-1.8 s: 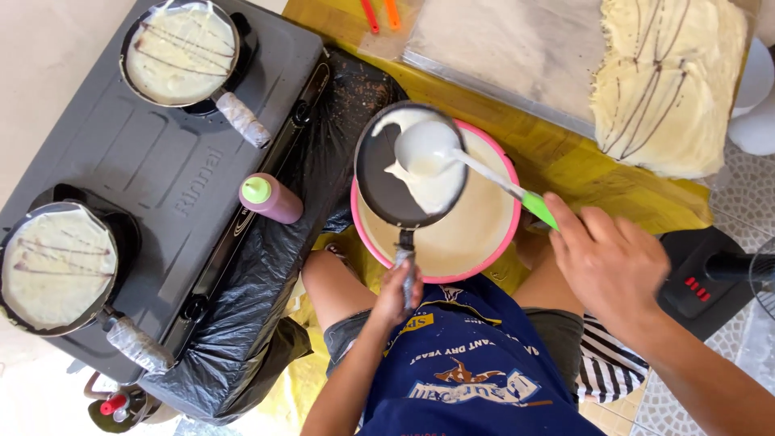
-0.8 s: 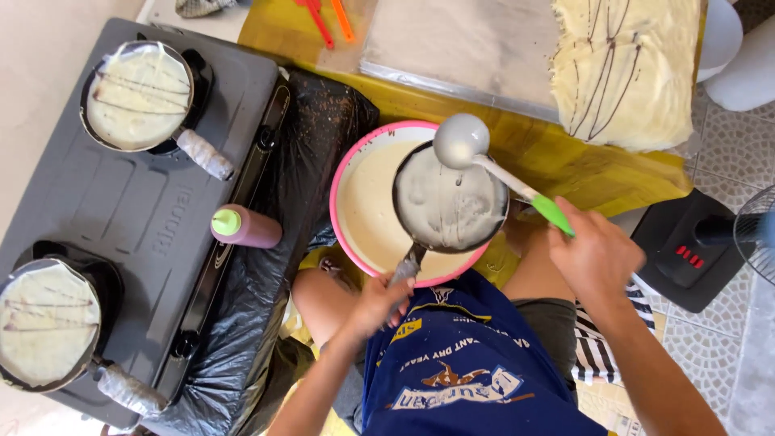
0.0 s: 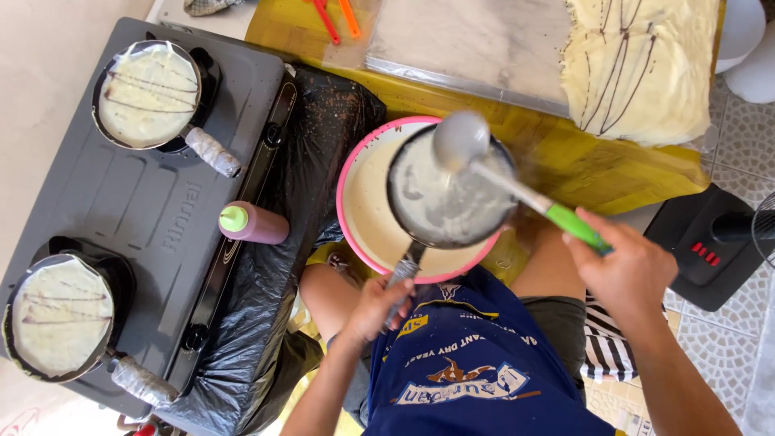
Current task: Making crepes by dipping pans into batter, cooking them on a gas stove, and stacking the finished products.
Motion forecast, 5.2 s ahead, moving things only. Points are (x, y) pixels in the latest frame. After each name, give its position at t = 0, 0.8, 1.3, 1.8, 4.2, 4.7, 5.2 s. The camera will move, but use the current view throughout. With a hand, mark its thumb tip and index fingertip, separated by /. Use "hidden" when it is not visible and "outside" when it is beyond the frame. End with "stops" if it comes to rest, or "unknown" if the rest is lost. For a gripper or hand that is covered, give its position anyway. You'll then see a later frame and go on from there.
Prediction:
black crepe pan with wrapped handle: (451, 190) (413, 196) (424, 198) (430, 204) (71, 304) stops
black crepe pan with wrapped handle: (61, 317) (61, 317) (61, 317) (61, 317) outside (190, 294) (279, 269)
ladle with green handle: (513, 189) (485, 240) (496, 251) hidden (509, 265) stops
sauce squeeze bottle with green cap: (256, 224) (256, 224) (256, 224) (256, 224) (256, 224) (256, 224) (362, 242)
left hand: (409, 283)/(410, 292) (354, 262)/(342, 268) (373, 273)/(365, 278) (363, 284)/(372, 266) (391, 277)/(400, 262) (304, 371)/(308, 364) (332, 358)/(338, 371)
right hand: (575, 236)/(586, 210) (520, 269)/(512, 250) (506, 263)/(501, 253) (255, 346)/(254, 330) (575, 119)/(559, 128) (315, 253)/(320, 225) (341, 264)/(350, 211)

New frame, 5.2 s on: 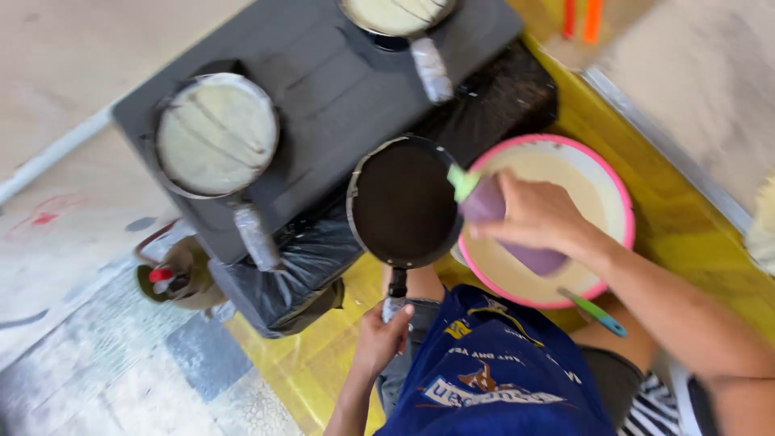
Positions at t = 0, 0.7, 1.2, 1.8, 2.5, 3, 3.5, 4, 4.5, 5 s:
black crepe pan with wrapped handle: (406, 202) (527, 216) (220, 199) (484, 187) (514, 175) (510, 158) (499, 155) (559, 186) (564, 203) (593, 200)
ladle with green handle: (592, 311) (592, 311) (574, 297) (560, 286) (618, 241) (602, 196) (606, 177) (603, 200) (620, 207) (627, 206)
sauce squeeze bottle with green cap: (509, 220) (614, 291) (400, 158) (386, 164) stops
left hand: (408, 308)/(405, 323) (485, 303)/(476, 314) (326, 326)/(323, 318) (456, 291)/(444, 301) (475, 234)/(446, 240) (479, 214)/(470, 237) (481, 248)/(487, 264) (509, 221)/(502, 248) (508, 258)/(495, 276) (525, 284)/(520, 298)
right hand: (477, 229)/(503, 186) (577, 285)/(601, 249) (394, 185)/(411, 139) (569, 281)/(591, 288) (685, 280)/(687, 267) (666, 250)/(671, 227) (677, 238)/(685, 206) (648, 261)/(665, 235) (650, 269)/(662, 246) (677, 271)/(688, 249)

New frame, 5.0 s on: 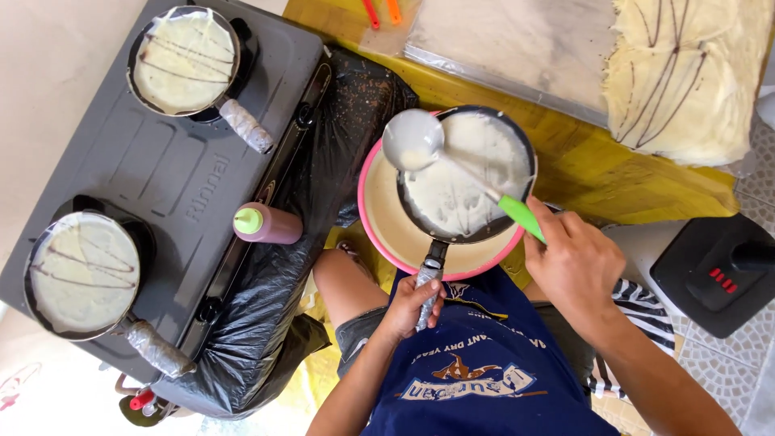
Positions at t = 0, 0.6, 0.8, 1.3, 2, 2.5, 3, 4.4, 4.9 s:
black crepe pan with wrapped handle: (466, 174) (401, 180) (419, 184) (423, 185) (429, 186) (427, 184) (408, 185) (192, 76) (192, 76)
black crepe pan with wrapped handle: (184, 62) (184, 62) (184, 62) (184, 62) (184, 62) (184, 62) (184, 73) (700, 11) (445, 54)
ladle with green handle: (472, 180) (507, 222) (500, 236) (488, 254) (503, 260) stops
left hand: (436, 280)/(440, 293) (376, 257)/(352, 269) (369, 257)/(345, 271) (373, 258)/(352, 269) (382, 262)/(359, 264) (386, 253)/(364, 269) (395, 274)/(399, 287) (374, 260)/(399, 268) (469, 237)/(456, 202)
right hand: (538, 223)/(532, 202) (553, 254)/(555, 234) (539, 259)/(531, 246) (502, 267)/(499, 256) (498, 187)/(500, 185) (617, 257)/(629, 249) (213, 118)/(216, 142) (717, 117)/(752, 72) (532, 170)/(499, 179)

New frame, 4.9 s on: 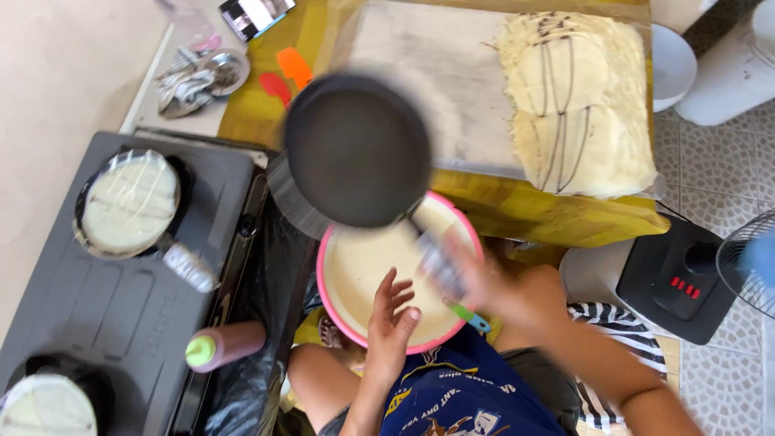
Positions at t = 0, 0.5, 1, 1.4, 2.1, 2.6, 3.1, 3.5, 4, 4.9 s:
black crepe pan with wrapped handle: (358, 150) (130, 432) (251, 363) (386, 311) (182, 372) (209, 368) (330, 289) (323, 294) (319, 289) (356, 259)
ladle with green handle: (467, 316) (467, 316) (467, 316) (467, 316) (467, 316) (467, 316) (452, 275) (418, 323) (448, 267) (412, 263)
sauce squeeze bottle with green cap: (226, 345) (226, 345) (341, 320) (433, 306) (299, 287) (263, 311) (229, 334) stops
left hand: (414, 316)/(398, 281) outside outside (400, 394)/(398, 411) outside outside (355, 367)/(350, 394) (359, 375)/(364, 403) (355, 370)/(355, 397) (349, 324)/(354, 340)
right hand: (455, 239)/(431, 250) (274, 369)/(259, 307) (340, 338)/(338, 285) (438, 325)/(439, 287) (304, 310)/(298, 265) (336, 330)/(332, 301) (482, 269)/(479, 266) (420, 324)/(442, 298) (465, 261)/(469, 265) (491, 271)/(475, 246)

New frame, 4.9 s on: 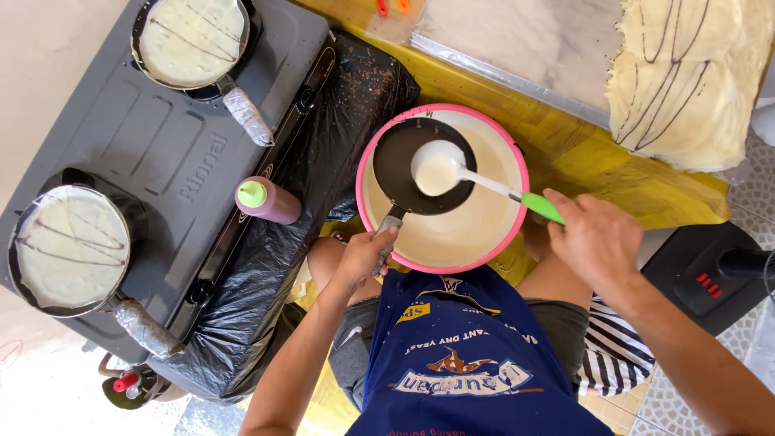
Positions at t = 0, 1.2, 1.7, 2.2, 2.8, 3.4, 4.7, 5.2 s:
black crepe pan with wrapped handle: (70, 251) (70, 251) (70, 251) (70, 251) (70, 251) (70, 251) (120, 91) (476, 139)
black crepe pan with wrapped handle: (424, 167) (462, 180) (469, 178) (491, 187) (437, 180) (440, 182) (169, 179) (73, 253)
ladle with green handle: (489, 184) (504, 165) (547, 166) (538, 162) (512, 235) (505, 253) (523, 276) (523, 276)
left hand: (392, 230)/(391, 248) (428, 221)/(422, 245) (423, 255)/(415, 269) (431, 267)/(425, 281) (381, 247)/(358, 255) (374, 243)/(367, 256) (211, 270)/(227, 271) (130, 321)/(150, 311)
right hand: (562, 219)/(556, 189) (550, 219)/(553, 193) (581, 231)/(588, 200) (587, 224)/(596, 195) (542, 261)/(545, 253) (521, 272)/(523, 263) (223, 227)/(180, 199) (570, 254)/(525, 240)

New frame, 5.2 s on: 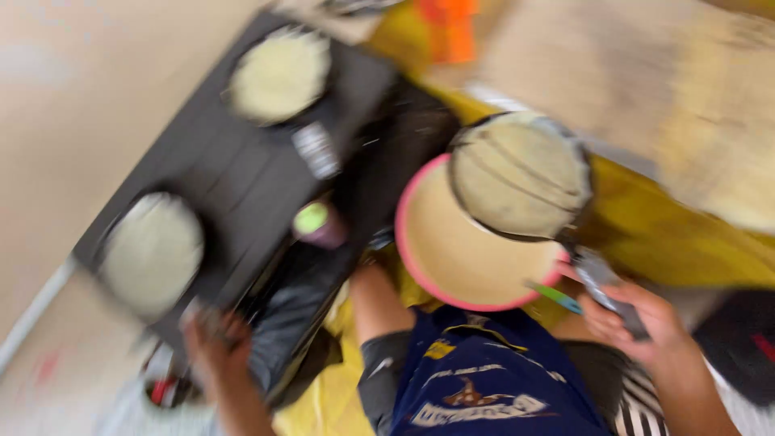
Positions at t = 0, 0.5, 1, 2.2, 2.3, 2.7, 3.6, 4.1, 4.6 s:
black crepe pan with wrapped handle: (521, 177) outside outside (342, 271) (397, 262) (490, 265) (146, 348) (448, 255) (459, 229)
ladle with green handle: (555, 296) (555, 296) (555, 296) (555, 296) (555, 296) (555, 296) (555, 296) (550, 297) (584, 243)
sauce squeeze bottle with green cap: (318, 224) (318, 224) (318, 224) (422, 254) (474, 295) (547, 309) (322, 244) (331, 230) (331, 230)
right hand: (614, 291)/(566, 274) outside outside (406, 277)/(420, 231) (458, 312)/(463, 267) (538, 315)/(542, 278) (319, 269)/(328, 222) (564, 300)/(573, 307) (647, 267)/(643, 254)

